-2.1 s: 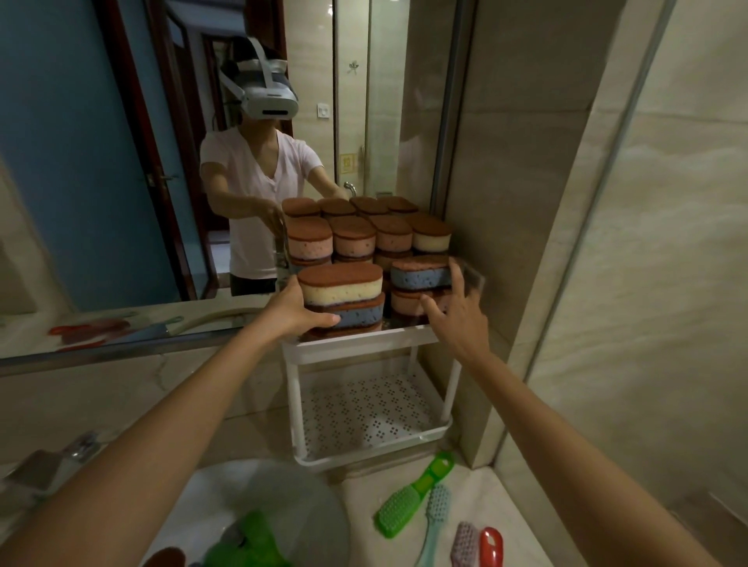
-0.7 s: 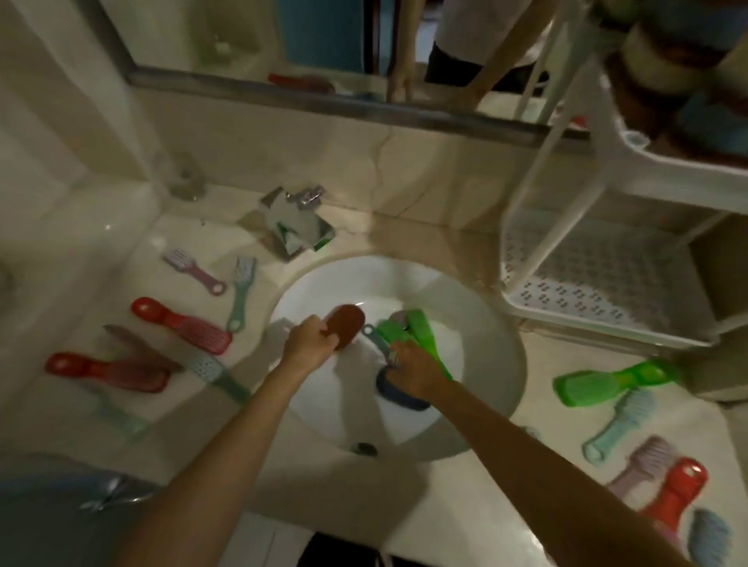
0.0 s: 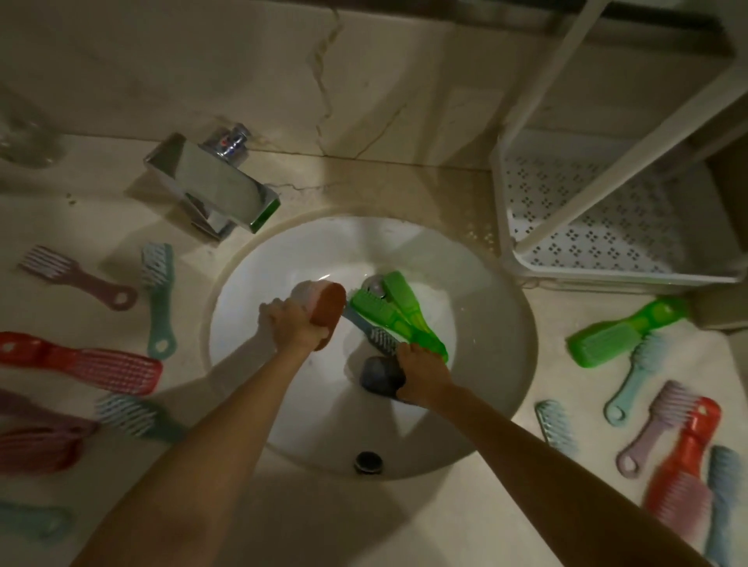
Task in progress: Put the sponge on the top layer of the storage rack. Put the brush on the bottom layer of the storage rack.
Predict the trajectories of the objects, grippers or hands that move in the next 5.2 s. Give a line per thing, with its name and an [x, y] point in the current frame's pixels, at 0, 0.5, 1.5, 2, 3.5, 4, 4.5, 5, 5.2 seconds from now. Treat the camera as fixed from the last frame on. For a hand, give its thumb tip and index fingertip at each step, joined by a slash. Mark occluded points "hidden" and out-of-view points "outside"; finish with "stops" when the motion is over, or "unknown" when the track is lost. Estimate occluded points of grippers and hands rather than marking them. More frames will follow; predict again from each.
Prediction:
pink sponge with brown pad: [320, 309] [367, 242] hidden hidden outside outside outside stops
blue sponge with brown pad: [382, 375] [449, 290] outside outside outside outside outside stops
left hand: [328, 322]/[293, 306] [362, 244]/[335, 233] unknown
right hand: [397, 385]/[401, 345] [475, 319]/[479, 279] unknown

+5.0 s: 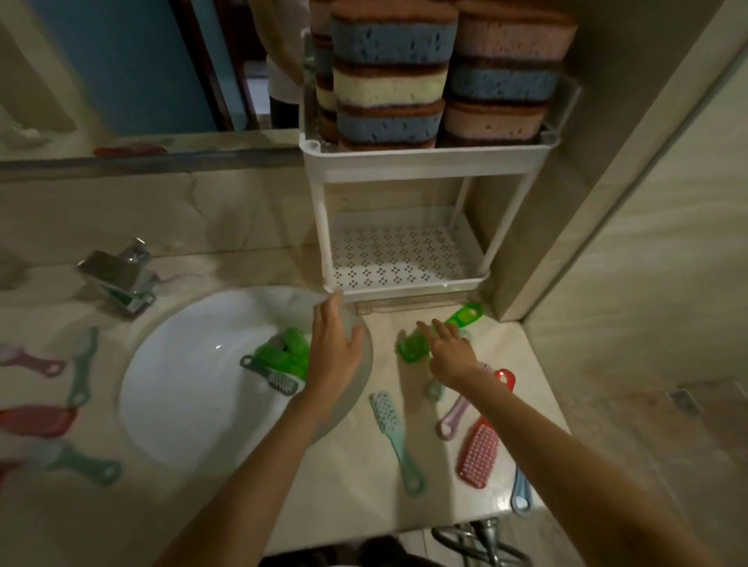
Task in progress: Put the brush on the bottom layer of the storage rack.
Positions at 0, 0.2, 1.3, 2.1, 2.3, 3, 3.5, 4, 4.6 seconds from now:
large green brush: [438, 333] [439, 335] [416, 357] [370, 317] [379, 279] [352, 249] [348, 247] [344, 250] [340, 256]
large red brush: [485, 435] [485, 435] [488, 432] [451, 326] [446, 295] [396, 255] [374, 257] [366, 254] [366, 258]
left hand: [354, 324]/[340, 289] [358, 365]/[347, 340] [409, 363]/[419, 373] [372, 317]/[374, 324] [381, 287]/[380, 275] [363, 269]/[337, 239] [357, 267]/[339, 241] [352, 276]/[351, 261] [240, 389]/[252, 383]
right hand: [438, 355]/[419, 318] [429, 351]/[417, 321] [499, 409]/[484, 383] [454, 341]/[461, 321] [432, 295]/[445, 283] [385, 250]/[403, 238] [375, 250]/[376, 244] [373, 253]/[375, 253] [302, 370]/[305, 366]

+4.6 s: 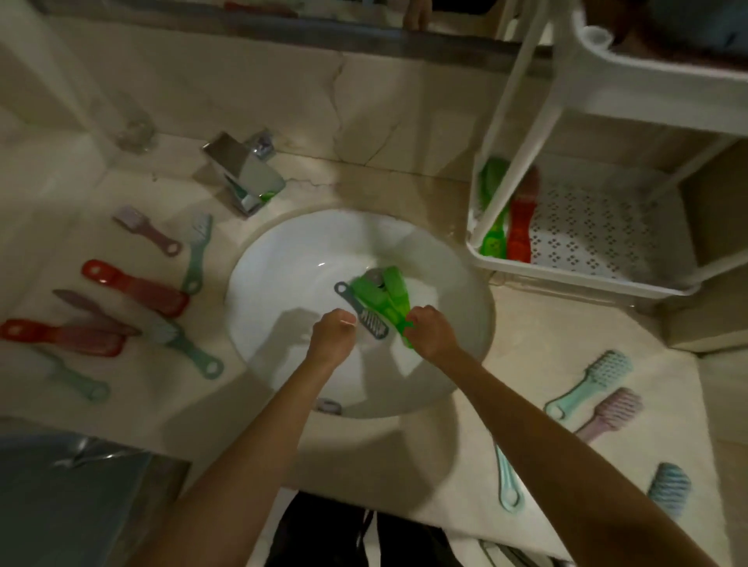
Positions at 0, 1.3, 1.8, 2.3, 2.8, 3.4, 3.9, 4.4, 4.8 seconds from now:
large green brush: [381, 303] [388, 300] [349, 289] [185, 315] [132, 335] [226, 298] [429, 318] [512, 252] [506, 251]
large red brush: [134, 288] [134, 288] [134, 288] [134, 288] [157, 276] [300, 253] [535, 291] [561, 255] [558, 250]
left hand: [345, 329]/[355, 323] [315, 321]/[325, 318] [334, 289]/[314, 287] [126, 284]/[107, 289] [62, 292]/[63, 302] [225, 245]/[210, 241] [463, 307]/[461, 284] [557, 228]/[542, 205] [546, 228]/[546, 217]
right hand: [408, 325]/[409, 320] [403, 319]/[415, 300] [354, 314]/[369, 310] [202, 275]/[205, 276] [124, 301]/[159, 287] [297, 294]/[301, 278] [574, 347]/[576, 300] [623, 242]/[616, 220] [606, 214]/[602, 200]

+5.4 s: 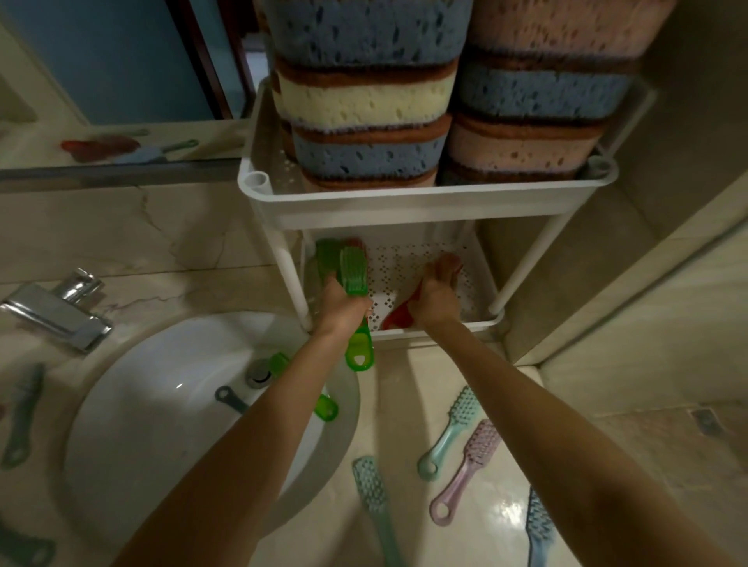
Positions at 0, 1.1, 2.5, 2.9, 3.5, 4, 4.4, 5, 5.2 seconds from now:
large green brush: [356, 306] [385, 279] [377, 283] stops
large red brush: [415, 302] [429, 280] [405, 278] stops
large green brush: [298, 383] [298, 383] [297, 380] [297, 385] [104, 410] outside outside [218, 369] [324, 358]
large red brush: outside outside outside outside outside outside outside [128, 443] [246, 418]
left hand: [371, 301]/[355, 279] [365, 275]/[367, 270] [189, 444]/[199, 441] [193, 428]/[205, 427] outside outside outside [131, 420]/[104, 383] [259, 388]/[239, 349]
right hand: [418, 296]/[426, 271] [423, 284]/[427, 255] [301, 410]/[311, 388] [294, 425]/[310, 412] [80, 444]/[104, 444] outside outside [197, 407]/[221, 401] [311, 397]/[329, 393]

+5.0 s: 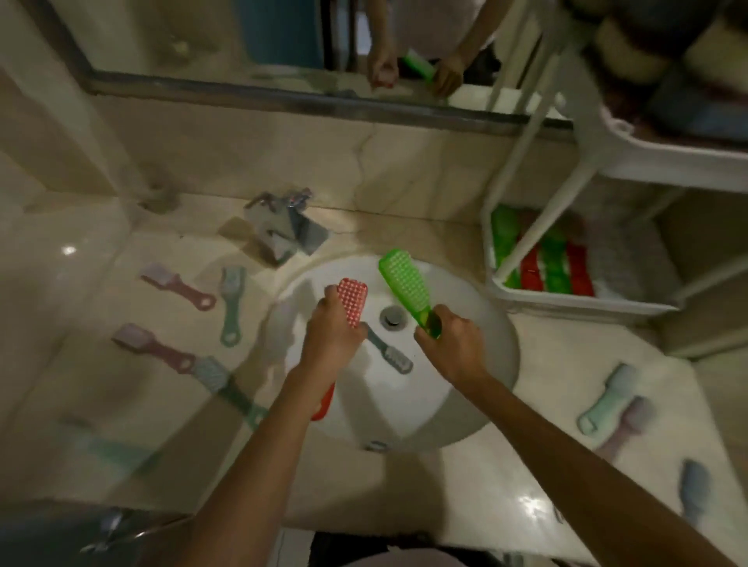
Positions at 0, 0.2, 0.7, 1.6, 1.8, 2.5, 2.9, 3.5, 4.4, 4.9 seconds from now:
large green brush: [416, 299] [514, 309] [618, 279] [606, 248] stops
large red brush: [339, 345] [445, 346] [567, 310] [559, 266] [589, 261] [628, 253] [623, 256] stops
slim mint brush: [552, 457] [552, 457] [552, 457] [552, 457] [552, 457] [552, 457] [552, 457] [561, 473] [550, 394] [572, 278]
slim pink brush: [625, 428] [625, 428] [625, 428] [625, 428] [625, 428] [625, 428] [625, 428] [636, 438] [666, 414] [639, 295]
left hand: [363, 324]/[336, 289] [476, 321]/[450, 284] [603, 277]/[556, 235] [586, 231]/[568, 229] [630, 216]/[569, 210] [592, 265]/[592, 275] [590, 276]/[583, 272] [566, 402]/[520, 372] [557, 381]/[546, 383] [566, 278]/[561, 274]
right hand: [418, 325]/[432, 325] [519, 338]/[531, 338] [635, 294]/[655, 278] [614, 266]/[604, 258] [597, 286]/[604, 262] [623, 274]/[630, 268] [633, 285]/[633, 276] [634, 419]/[664, 418] [664, 421]/[655, 424] [632, 289]/[622, 294]

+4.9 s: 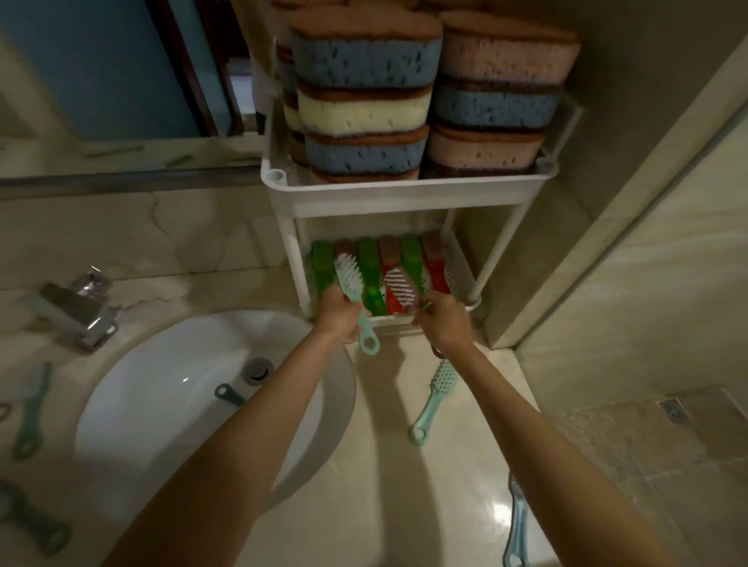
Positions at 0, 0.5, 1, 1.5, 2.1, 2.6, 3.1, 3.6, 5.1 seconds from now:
slim mint brush: [358, 303] [354, 292] [370, 297] [364, 312] [345, 313] [352, 313] [359, 313] [359, 313] hidden
slim pink brush: [416, 306] [402, 277] [400, 282] [399, 285] [346, 289] [349, 300] [354, 302] [354, 302] hidden
slim mint brush: [434, 401] [434, 401] [434, 401] [434, 401] [434, 401] [434, 401] [434, 401] [436, 393] [341, 313]
slim blue brush: [517, 524] [517, 524] [517, 524] [517, 524] [517, 524] [517, 524] [517, 524] [516, 497] [346, 277]
left hand: [353, 304]/[356, 300] [359, 298]/[351, 292] [360, 297]/[365, 295] [344, 311]/[346, 299] [323, 314]/[334, 300] [332, 311]/[336, 279] [403, 356]/[400, 348] [434, 413]/[427, 387] [341, 319]/[338, 319]
right hand: [414, 301]/[414, 306] [406, 277]/[407, 285] [409, 281]/[401, 282] [410, 282]/[406, 281] [355, 283]/[351, 283] [357, 296]/[349, 297] [444, 348]/[436, 337] [516, 494]/[550, 499] [346, 271]/[334, 270]

